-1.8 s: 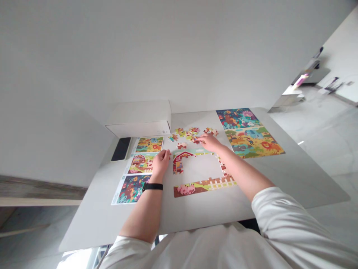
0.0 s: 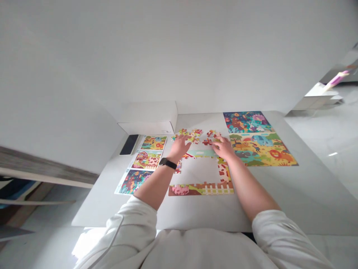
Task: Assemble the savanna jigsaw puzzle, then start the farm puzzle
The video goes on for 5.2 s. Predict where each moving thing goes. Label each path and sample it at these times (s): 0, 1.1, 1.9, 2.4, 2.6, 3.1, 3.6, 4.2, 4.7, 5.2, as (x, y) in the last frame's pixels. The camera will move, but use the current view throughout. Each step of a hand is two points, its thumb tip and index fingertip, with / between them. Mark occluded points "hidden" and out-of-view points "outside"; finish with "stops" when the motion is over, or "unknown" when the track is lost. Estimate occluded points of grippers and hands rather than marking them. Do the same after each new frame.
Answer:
left hand: (189, 143)/(190, 139) (194, 143)/(193, 138) (198, 140)/(199, 137) (209, 142)/(211, 138) (208, 142)/(210, 137) (198, 135)/(193, 131) (194, 133)/(193, 128) (196, 139)/(196, 129) (192, 138)/(193, 135) (196, 129)/(195, 127)
right hand: (213, 146)/(211, 143) (214, 144)/(211, 144) (216, 142)/(214, 139) (218, 142)/(216, 139) stops

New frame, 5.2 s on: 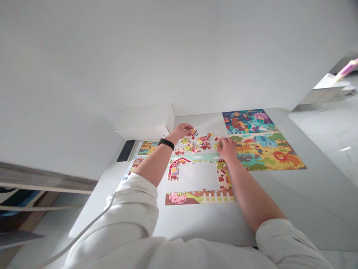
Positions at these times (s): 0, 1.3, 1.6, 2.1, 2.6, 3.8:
yellow-green puzzle piece: hidden (188, 146) (196, 144) (206, 142) (218, 144) (209, 148)
red striped puzzle piece: (194, 134) hidden hidden (203, 138) stops
left hand: (194, 132)/(193, 130) (177, 151)/(176, 148) (167, 148)/(168, 141) (173, 147)/(172, 139) (172, 148)/(170, 140) (173, 149)/(172, 144)
right hand: (219, 145)/(218, 142) (190, 151)/(192, 144) (197, 149)/(197, 141) (206, 146)/(207, 137) (216, 148)/(220, 138) (209, 151)/(211, 135)

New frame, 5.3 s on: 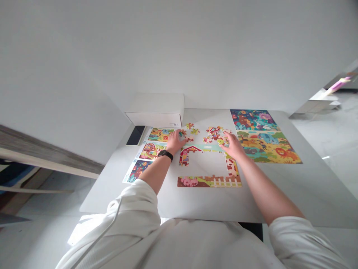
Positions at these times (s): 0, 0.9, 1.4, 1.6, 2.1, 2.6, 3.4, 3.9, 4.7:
yellow-green edge puzzle piece: hidden hidden hidden hidden hidden hidden hidden (210, 131) (204, 137)
red striped puzzle piece: (212, 130) (212, 130) (212, 130) (211, 130) (210, 130) (209, 132) (220, 131) (234, 130) (221, 132)
left hand: (185, 140)/(182, 132) (185, 137)/(184, 134) (186, 139)/(185, 137) (185, 139)/(185, 137) (184, 139)/(185, 136) (200, 133)/(199, 128) (196, 133)/(195, 126) (207, 134)/(208, 127) (203, 142)/(199, 131)
right hand: (220, 145)/(222, 132) (197, 137)/(197, 124) (212, 142)/(209, 141) (209, 139)/(205, 136) (211, 133)/(210, 126) (213, 135)/(212, 130) (221, 134)/(220, 128) (234, 134)/(235, 127) (206, 140)/(205, 143)

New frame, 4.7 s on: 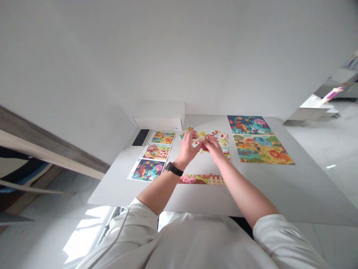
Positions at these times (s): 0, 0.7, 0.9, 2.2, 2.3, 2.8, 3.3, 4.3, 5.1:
yellow-green edge puzzle piece: (201, 138) (202, 160) (199, 161) (185, 167) stops
left hand: (200, 143)/(196, 133) (200, 163)/(197, 160) (197, 163)/(194, 163) (182, 168)/(181, 163) (182, 169)/(181, 164) (180, 171)/(179, 168) (180, 171)/(179, 168) (184, 168)/(185, 164) (183, 169)/(185, 166)
right hand: (202, 141)/(203, 144) (205, 160)/(205, 160) (202, 161)/(202, 160) (189, 170)/(185, 167) (189, 170)/(184, 168) (188, 172)/(183, 170) stops

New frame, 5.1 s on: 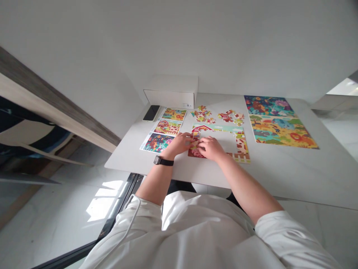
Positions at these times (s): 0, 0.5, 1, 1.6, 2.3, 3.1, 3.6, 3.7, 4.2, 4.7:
left hand: (193, 145)/(196, 143) (193, 146)/(196, 143) (194, 146)/(197, 141) (196, 144)/(198, 133) (197, 143)/(197, 133) (196, 138)/(197, 133) (194, 126)/(194, 130) (193, 120)/(192, 126) (192, 119)/(193, 124) (193, 119)/(192, 118)
right hand: (198, 148)/(195, 148) (197, 150)/(196, 147) (197, 156)/(196, 149) (229, 135)/(227, 129) (237, 138)/(234, 133) (241, 137)/(236, 133) (248, 132)/(244, 131) (249, 132)/(246, 131) (250, 129)/(247, 133) (246, 125)/(246, 121)

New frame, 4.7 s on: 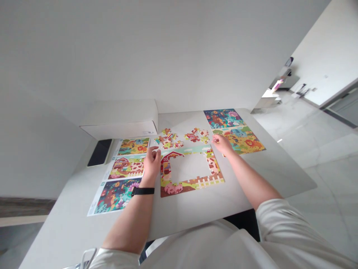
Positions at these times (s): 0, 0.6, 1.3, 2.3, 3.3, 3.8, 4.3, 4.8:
yellow-green puzzle piece: (205, 140) (205, 140) (203, 139) (198, 153) (191, 152) (195, 155) (203, 147) (191, 157)
left hand: (159, 151)/(158, 149) (160, 152)/(160, 148) (161, 152)/(161, 148) (198, 157)/(191, 155) (189, 155)/(185, 157) (193, 156)/(190, 159) (167, 148)/(166, 146) (186, 160)/(186, 155)
right hand: (212, 141)/(211, 137) (202, 141)/(203, 136) (203, 142)/(203, 137) (201, 150)/(202, 150) (205, 148)/(203, 145) (198, 158)/(193, 152) (205, 150)/(202, 144) (195, 158)/(192, 156)

